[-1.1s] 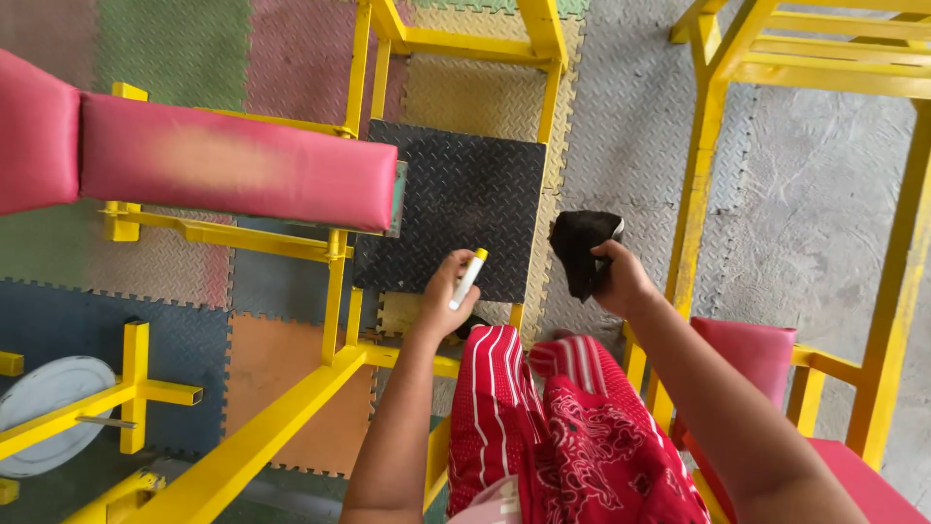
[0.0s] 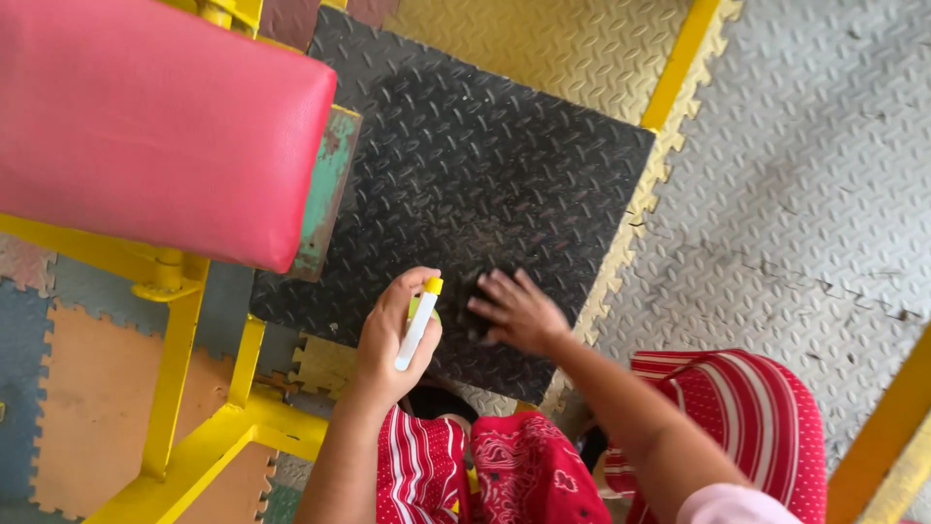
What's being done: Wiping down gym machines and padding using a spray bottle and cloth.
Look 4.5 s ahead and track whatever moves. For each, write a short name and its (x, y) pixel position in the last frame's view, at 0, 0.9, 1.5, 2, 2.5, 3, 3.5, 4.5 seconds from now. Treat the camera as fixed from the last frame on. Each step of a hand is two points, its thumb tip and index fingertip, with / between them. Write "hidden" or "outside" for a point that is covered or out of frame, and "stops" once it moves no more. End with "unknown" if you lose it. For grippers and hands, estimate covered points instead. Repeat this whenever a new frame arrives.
green spray bottle with white head: (417, 323) (351, 306) (338, 305) (458, 280) (487, 425) hidden hidden hidden
black cloth: (477, 306) (463, 106) (421, 324) (581, 193) (558, 359) hidden hidden hidden
left hand: (431, 314)/(427, 272) (356, 292)/(346, 255) (343, 288)/(323, 253) (472, 278)/(467, 230) (516, 439)/(517, 392) unknown
right hand: (487, 333)/(473, 293) (467, 133)/(459, 95) (433, 346)/(411, 333) (566, 209)/(583, 169) (606, 337)/(560, 333) unknown

